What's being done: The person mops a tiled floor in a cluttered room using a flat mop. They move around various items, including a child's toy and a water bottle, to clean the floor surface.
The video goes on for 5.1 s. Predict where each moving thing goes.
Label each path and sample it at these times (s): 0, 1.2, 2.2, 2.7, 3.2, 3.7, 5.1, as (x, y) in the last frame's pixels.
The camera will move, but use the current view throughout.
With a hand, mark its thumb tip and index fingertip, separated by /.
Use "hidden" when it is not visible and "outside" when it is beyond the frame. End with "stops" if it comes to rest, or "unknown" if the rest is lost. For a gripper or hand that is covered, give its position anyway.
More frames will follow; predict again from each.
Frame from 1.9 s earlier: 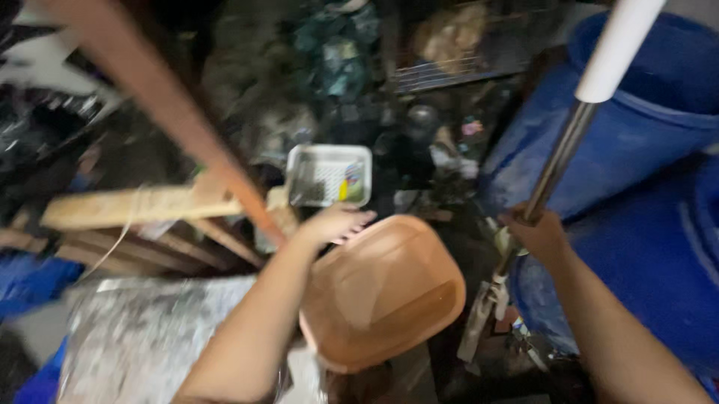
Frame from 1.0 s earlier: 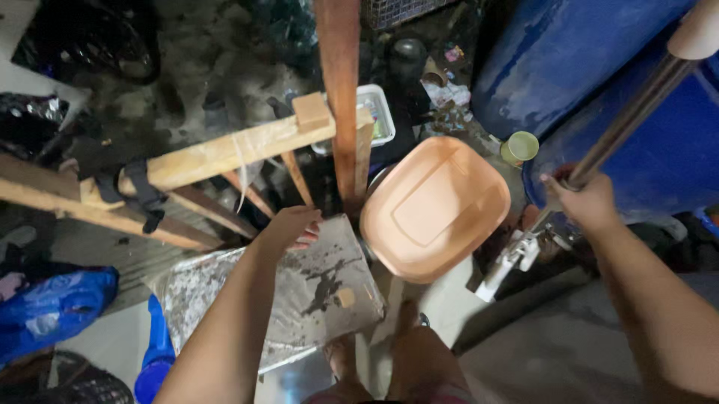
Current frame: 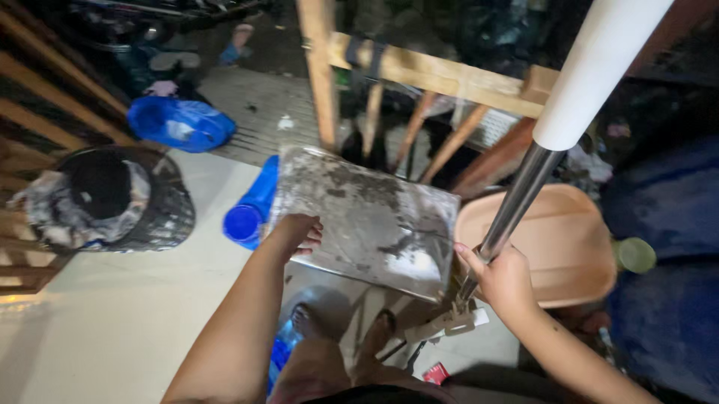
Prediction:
white flat mop with metal pole: (503, 230) (391, 201) (233, 171) (255, 141) (263, 163) (152, 295) (73, 329)
left hand: (317, 221)/(320, 231) (257, 227)/(262, 233) (233, 238)/(206, 239) (273, 165)/(256, 171) (264, 191)/(254, 191) (176, 304)/(172, 313) (135, 335)/(136, 339)
right hand: (460, 251)/(485, 260) (347, 208)/(361, 216) (189, 178)/(195, 182) outside/(285, 14) (294, 42)/(302, 46) (100, 222)/(105, 218) outside

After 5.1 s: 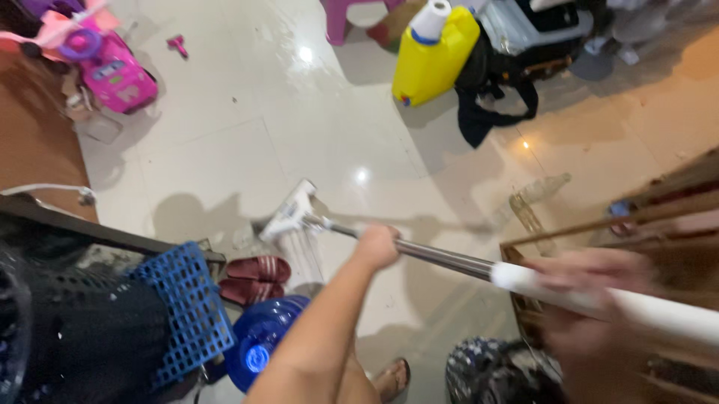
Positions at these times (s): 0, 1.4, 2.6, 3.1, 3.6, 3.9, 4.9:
white flat mop with metal pole: (421, 251) (455, 262) (431, 237) (429, 242) (435, 239) (416, 238) (420, 237)
left hand: (398, 250)/(396, 246) (434, 265)/(428, 261) (411, 238)/(410, 231) (405, 243)/(408, 233) (413, 242)/(414, 233) (396, 237)/(397, 229) (402, 233)/(401, 225)
right hand: (589, 286)/(582, 302) (718, 323)/(664, 325) (692, 294)/(685, 311) (681, 301)/(681, 330) (688, 282)/(702, 312) (618, 294)/(635, 307) (636, 288)/(657, 307)

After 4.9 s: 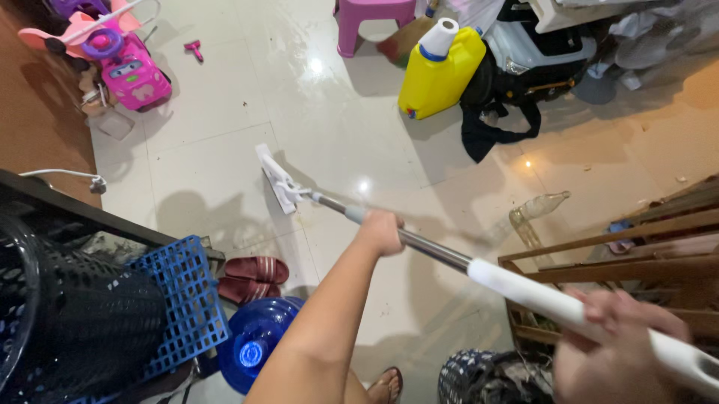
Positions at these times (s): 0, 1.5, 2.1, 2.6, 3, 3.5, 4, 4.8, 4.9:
white flat mop with metal pole: (418, 242) (408, 245) (404, 234) (417, 229) (396, 232) (407, 227) (422, 237) (411, 237) (426, 235)
left hand: (401, 239)/(399, 232) (390, 240)/(387, 235) (389, 235)/(385, 225) (398, 225)/(397, 219) (388, 226)/(380, 222) (392, 219)/(389, 214) (403, 231)/(401, 226) (395, 233)/(395, 229) (406, 236)/(405, 229)
right hand: (625, 296)/(645, 315) (589, 301)/(604, 313) (591, 284)/(605, 297) (612, 257)/(632, 274) (571, 260)/(594, 270) (599, 256)/(625, 271) (625, 275)/(654, 293) (615, 271)/(641, 288) (644, 273)/(673, 291)

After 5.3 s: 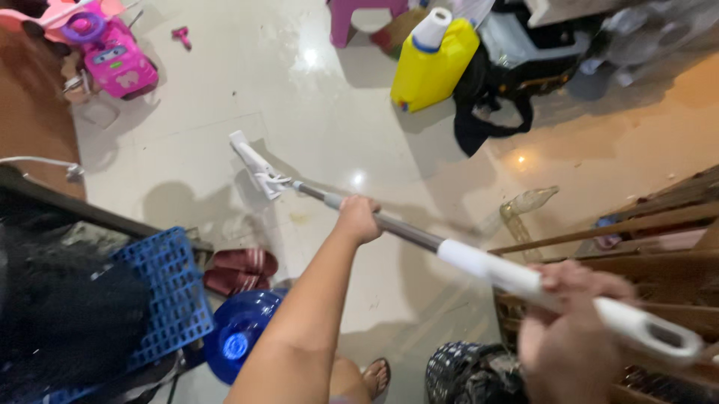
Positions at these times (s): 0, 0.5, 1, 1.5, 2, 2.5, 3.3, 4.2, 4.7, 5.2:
white flat mop with metal pole: (393, 227) (403, 225) (410, 231) (393, 222) (393, 230) (404, 229) (404, 229) (419, 230) (348, 223) (413, 238)
left hand: (378, 223)/(375, 220) (388, 223)/(386, 218) (391, 229)/(391, 224) (381, 221)/(376, 217) (380, 226)/(376, 221) (391, 223)/(386, 221) (390, 221)/(384, 219) (404, 223)/(397, 223) (339, 212)/(333, 211) (400, 234)/(395, 225)
right hand: (574, 269)/(592, 282) (596, 267)/(623, 284) (602, 276)/(626, 292) (572, 265)/(595, 278) (579, 277)/(597, 291) (598, 278)/(618, 293) (587, 263)/(609, 279) (627, 266)/(649, 280) (467, 285)/(480, 296) (591, 310)/(613, 321)

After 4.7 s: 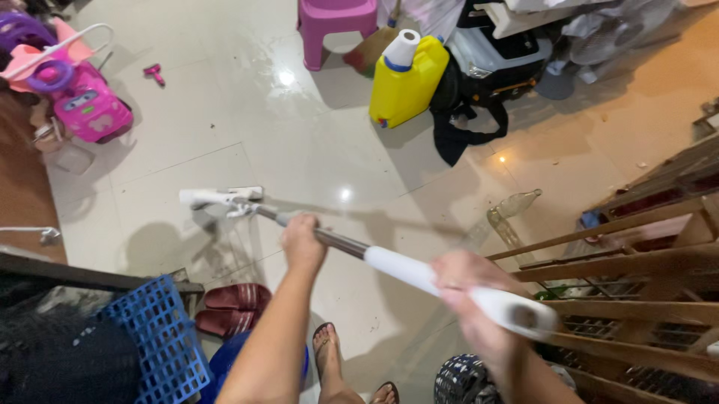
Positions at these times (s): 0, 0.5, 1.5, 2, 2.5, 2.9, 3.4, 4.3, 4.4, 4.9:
white flat mop with metal pole: (334, 240) (399, 250) (488, 209) (520, 205) (536, 205) (551, 215) (558, 208) (561, 215) (552, 208) (565, 215)
left hand: (326, 228)/(319, 228) (387, 245)/(382, 237) (460, 208)/(460, 201) (501, 213)/(492, 211) (510, 221)/(516, 216) (523, 227)/(532, 229) (525, 226)/(528, 225) (523, 237)/(523, 232) stops
right hand: (451, 295)/(464, 304) (564, 311)/(585, 320) (631, 286)/(621, 296) (680, 298)/(699, 332) (643, 307)/(622, 307) (702, 336)/(705, 337) (703, 283)/(706, 284) (686, 309)/(687, 306) (679, 290)/(682, 286) outside

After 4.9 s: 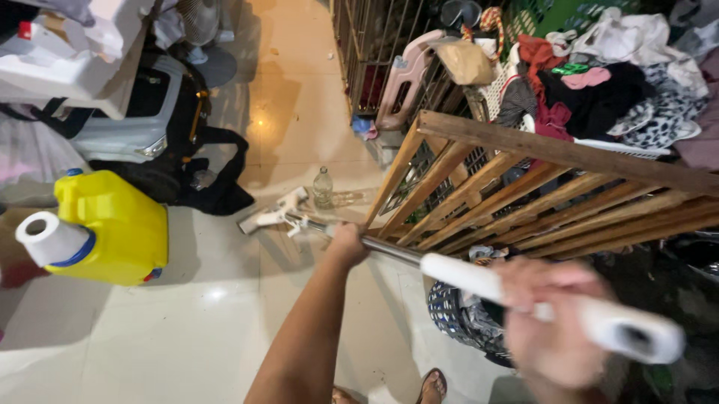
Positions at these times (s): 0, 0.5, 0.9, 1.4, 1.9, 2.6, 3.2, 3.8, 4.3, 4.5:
white flat mop with metal pole: (379, 246) (371, 245) (378, 242) (359, 232) (349, 220) (336, 204) (343, 210) (345, 217) (352, 212) (355, 219)
left hand: (367, 245)/(364, 242) (372, 238)/(367, 236) (370, 242)/(368, 240) (386, 227)/(369, 223) (378, 213)/(374, 200) (371, 196)/(365, 186) (381, 208)/(369, 196) (378, 204)/(372, 196) (382, 208)/(377, 199) (389, 210)/(380, 204)
right hand: (538, 295)/(536, 302) (509, 298)/(516, 307) (510, 343)/(531, 356) (443, 295)/(458, 302) (409, 284)/(417, 288) (383, 227)/(388, 245) (390, 247)/(398, 258) (413, 251)/(415, 267) (418, 247)/(417, 267) (460, 240)/(463, 256)

